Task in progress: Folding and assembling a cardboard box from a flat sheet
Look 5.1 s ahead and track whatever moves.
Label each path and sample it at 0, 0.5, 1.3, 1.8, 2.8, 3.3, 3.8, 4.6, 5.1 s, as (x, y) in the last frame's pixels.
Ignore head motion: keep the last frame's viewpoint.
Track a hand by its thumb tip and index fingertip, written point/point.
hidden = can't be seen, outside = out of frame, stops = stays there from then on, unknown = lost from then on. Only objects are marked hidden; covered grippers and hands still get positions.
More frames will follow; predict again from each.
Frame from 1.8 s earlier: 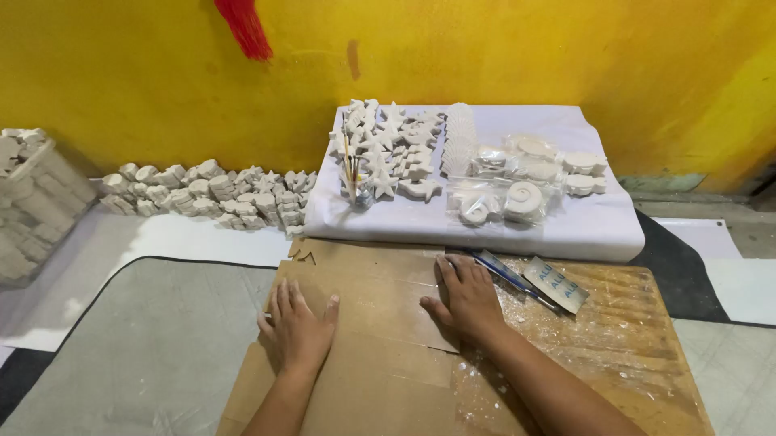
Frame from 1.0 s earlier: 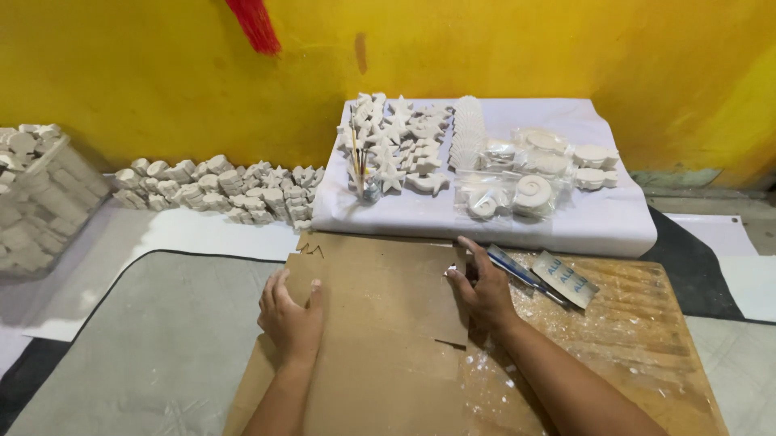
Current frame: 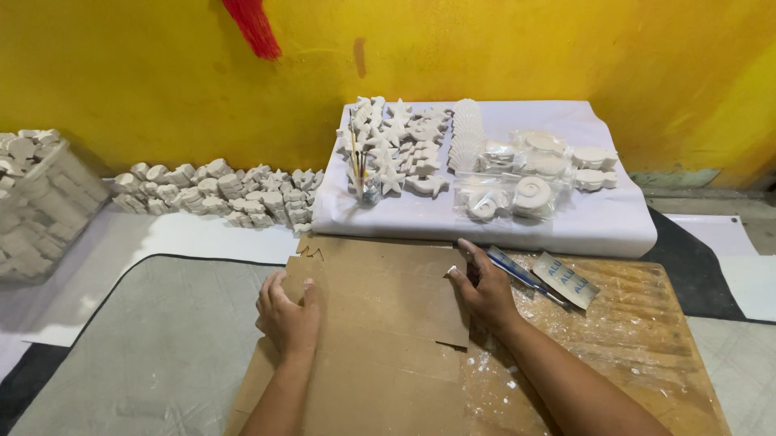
flat brown cardboard box blank: (376, 337) (374, 337) (375, 337) (375, 331) (380, 328) (385, 329) (410, 325) (449, 313) (457, 285)
left hand: (307, 285)/(286, 275) (307, 286)/(283, 277) (304, 289)/(285, 281) (213, 362)/(218, 362) (294, 329)/(275, 306) (321, 288)/(282, 269) (342, 277)/(311, 255) (376, 249)/(370, 245) (361, 249)/(362, 242)
right hand: (451, 274)/(461, 242) (452, 273)/(461, 243) (454, 275)/(463, 243) (455, 274)/(463, 242) (464, 265)/(469, 236) (472, 263)/(478, 233) (497, 251)/(506, 221) (534, 273)/(552, 236) (527, 282)/(532, 263)

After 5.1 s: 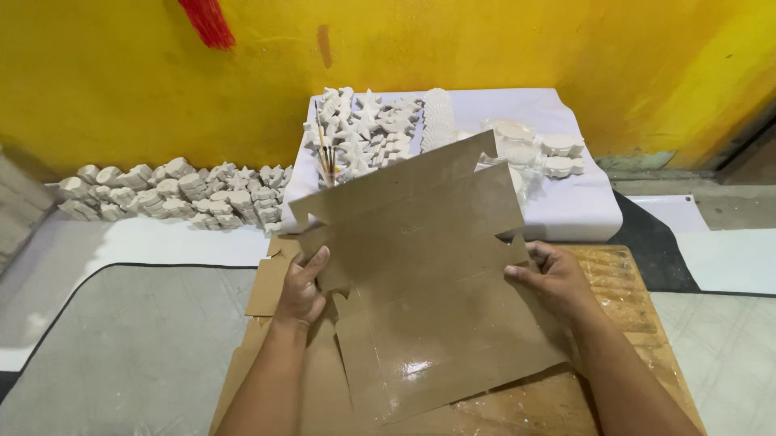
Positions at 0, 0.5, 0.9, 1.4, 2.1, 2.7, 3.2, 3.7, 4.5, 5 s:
flat brown cardboard box blank: (430, 279) (434, 251) (443, 255) (522, 173) (458, 326) (458, 328) (449, 235) (435, 289) (440, 329) (439, 339)
left hand: (331, 247)/(331, 240) (368, 276)/(361, 276) (376, 276)/(369, 274) (363, 264)/(363, 250) (326, 246)/(366, 254) (307, 259)/(353, 260) (341, 267)/(356, 246) (363, 260)/(356, 255) (355, 269)/(348, 268) (375, 269)/(374, 264)
right hand: (499, 272)/(503, 252) (510, 256)/(516, 244) (512, 268)/(519, 255) (593, 251)/(607, 240) (578, 316)/(575, 294) (568, 321)/(573, 293) (518, 256)/(530, 245) (509, 282)/(515, 262) (494, 304)/(498, 287) (494, 262)/(506, 232)

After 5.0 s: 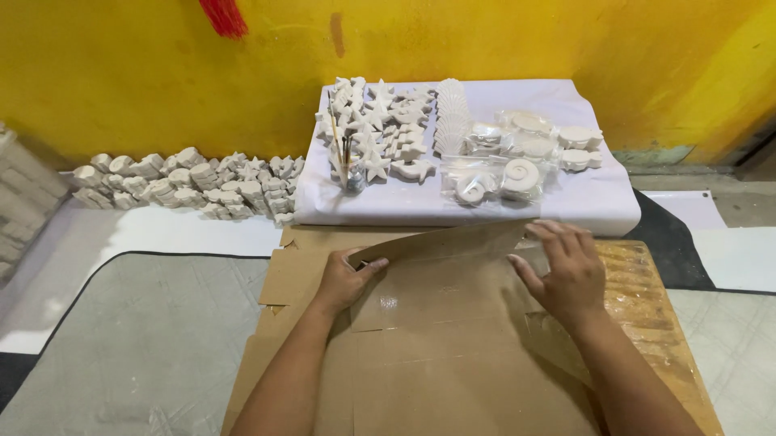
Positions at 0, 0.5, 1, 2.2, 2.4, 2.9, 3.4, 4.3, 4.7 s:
flat brown cardboard box blank: (455, 333) (437, 337) (438, 336) (441, 340) (441, 342) stops
left hand: (391, 262)/(390, 257) (388, 270)/(387, 252) (399, 262)/(388, 229) (390, 263)/(396, 263) (388, 267)/(396, 264) (397, 273)/(408, 268) (399, 283)/(406, 274) (445, 318)/(434, 267) (429, 312)/(430, 266)
right hand: (512, 257)/(525, 227) (467, 256)/(464, 241) (469, 255)/(461, 245) (460, 262)/(461, 263) (457, 262)/(459, 266) (461, 261)/(462, 265) (483, 268)/(488, 268) (452, 309)/(460, 261) (426, 320)/(433, 269)

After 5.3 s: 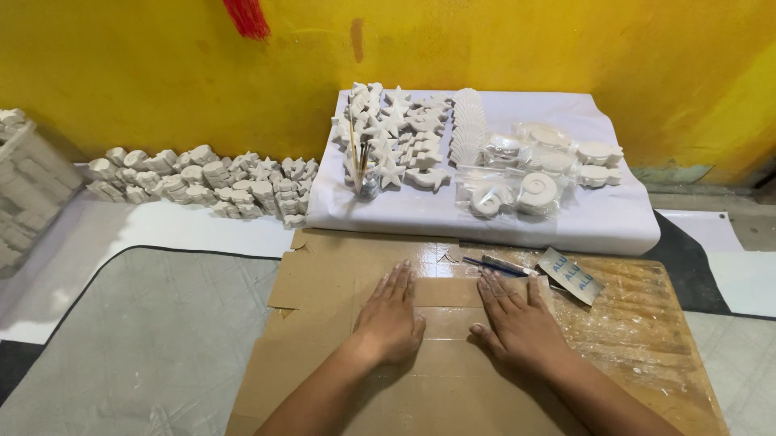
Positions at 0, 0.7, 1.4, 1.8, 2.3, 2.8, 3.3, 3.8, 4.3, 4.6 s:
flat brown cardboard box blank: (453, 358) (455, 359) (454, 361) (454, 360) (452, 360) (447, 350) (434, 342) (427, 337) (438, 330) (440, 331)
bunch of thin blue craft tools: (502, 266) (502, 266) (502, 266) (502, 266) (502, 266) (498, 263) (538, 257) (554, 282) stops
left hand: (426, 316)/(412, 274) (424, 307)/(395, 272) (450, 318)/(447, 281) (441, 313)/(425, 276) (433, 312)/(403, 274) (382, 276)/(396, 267) (372, 258)/(374, 254) (369, 254)/(374, 240) (370, 241)/(381, 234) (377, 244)/(386, 238)
right hand: (470, 326)/(480, 280) (482, 323)/(497, 281) (444, 333)/(444, 285) (465, 325)/(473, 281) (486, 308)/(497, 280) (503, 268)/(505, 255) (536, 260)/(537, 256) (481, 309)/(477, 298) (445, 335)/(460, 293) (422, 343)/(432, 301)

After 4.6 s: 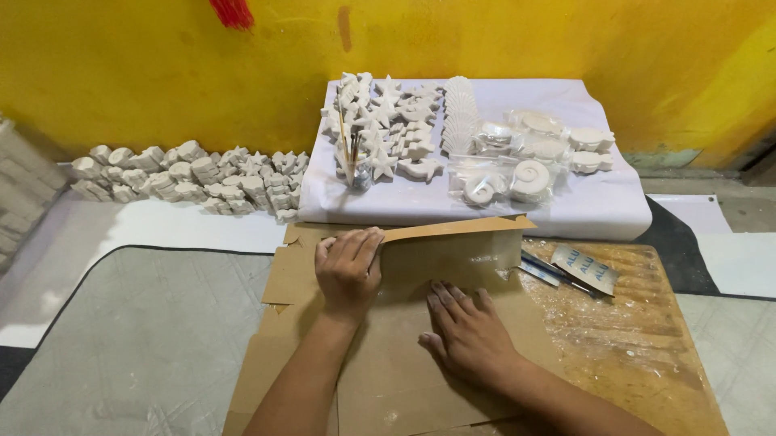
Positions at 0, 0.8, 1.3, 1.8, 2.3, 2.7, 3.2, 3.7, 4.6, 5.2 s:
flat brown cardboard box blank: (439, 325) (438, 330) (442, 333) (443, 338) (442, 338) (445, 341) (442, 339) (446, 346) (447, 352) (443, 353)
left hand: (373, 239)/(382, 233) (384, 277)/(391, 268) (395, 293)/(395, 293) (399, 311)/(396, 314) (396, 308)/(396, 309) (360, 280)/(403, 285) (398, 278)/(418, 274) (403, 288)/(417, 293) (407, 304)/(416, 303) (417, 312)/(422, 301)
right hand: (420, 337)/(430, 295) (419, 328)/(422, 292) (447, 336)/(453, 330) (434, 328)/(435, 315) (433, 324)/(443, 316) (440, 325)/(442, 314) (438, 329)/(439, 311) (437, 398)/(451, 380) (424, 388)/(447, 398) (421, 336)/(434, 289)

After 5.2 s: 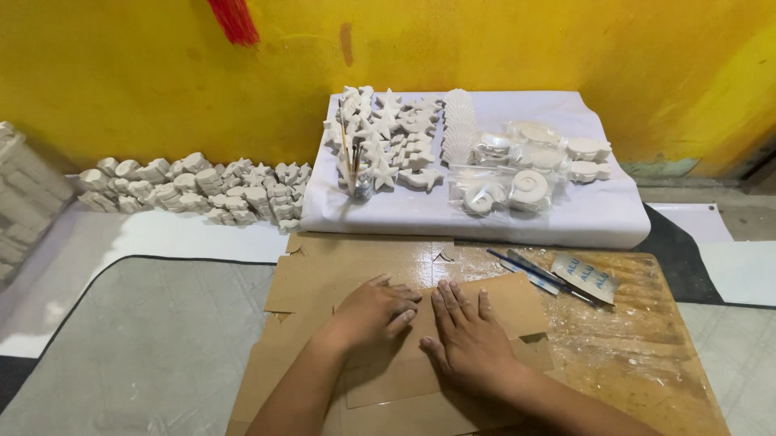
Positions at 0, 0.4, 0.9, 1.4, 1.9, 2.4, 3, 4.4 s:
left hand: (417, 315)/(422, 305) (421, 319)/(425, 310) (402, 317)/(410, 315) (439, 325)/(445, 291) (420, 315)/(430, 285) (389, 323)/(398, 294) (411, 336)/(410, 299) (415, 425)/(394, 324)
right hand: (421, 339)/(434, 293) (421, 342)/(433, 293) (445, 319)/(473, 280) (445, 314)/(476, 278) (437, 322)/(450, 282) (435, 319)/(449, 281) (411, 338)/(411, 295) (470, 305)/(488, 272)

